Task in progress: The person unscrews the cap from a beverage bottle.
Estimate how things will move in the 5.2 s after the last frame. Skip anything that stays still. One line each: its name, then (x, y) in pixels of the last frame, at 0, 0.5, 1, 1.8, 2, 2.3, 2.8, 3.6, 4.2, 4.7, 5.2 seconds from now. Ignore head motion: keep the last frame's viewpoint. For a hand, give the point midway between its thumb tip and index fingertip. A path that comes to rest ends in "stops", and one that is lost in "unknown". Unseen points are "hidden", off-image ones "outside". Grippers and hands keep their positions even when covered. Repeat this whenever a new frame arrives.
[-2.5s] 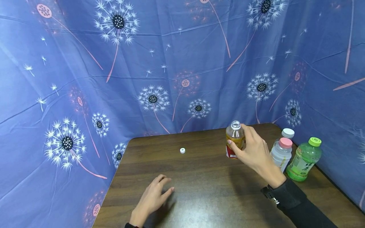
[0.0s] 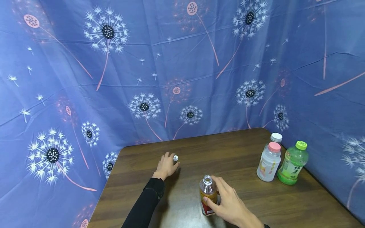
small white bottle cap: (176, 158) (176, 159) hidden hidden hidden (184, 151) (197, 154) (207, 175) (210, 180) stops
left hand: (177, 160) (179, 160) (179, 162) (178, 159) (179, 156) (185, 152) (201, 155) (212, 178) (214, 183) (213, 184) (218, 182)

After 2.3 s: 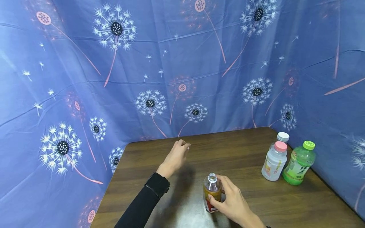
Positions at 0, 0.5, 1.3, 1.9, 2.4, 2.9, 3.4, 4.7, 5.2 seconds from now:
small white bottle cap: (189, 148) (202, 151) (212, 172) (214, 177) stops
left hand: (190, 149) (206, 152) (216, 175) (219, 181) (217, 182) (222, 179) stops

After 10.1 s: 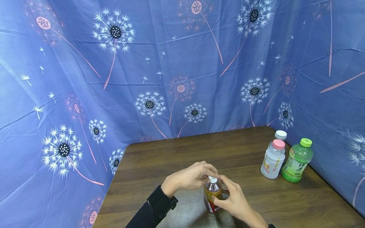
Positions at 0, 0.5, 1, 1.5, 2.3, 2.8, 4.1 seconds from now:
amber tea bottle with red label: (213, 194) (213, 195) (213, 195) (213, 195) (213, 196) (216, 190) (243, 145)
small white bottle cap: (213, 179) (213, 178) (213, 176) (212, 177) (212, 176) (216, 172) (245, 131)
left hand: (216, 181) (218, 182) (217, 182) (218, 183) (218, 182) (204, 183) (177, 191)
right hand: (215, 191) (215, 191) (215, 190) (215, 190) (215, 191) (217, 183) (249, 139)

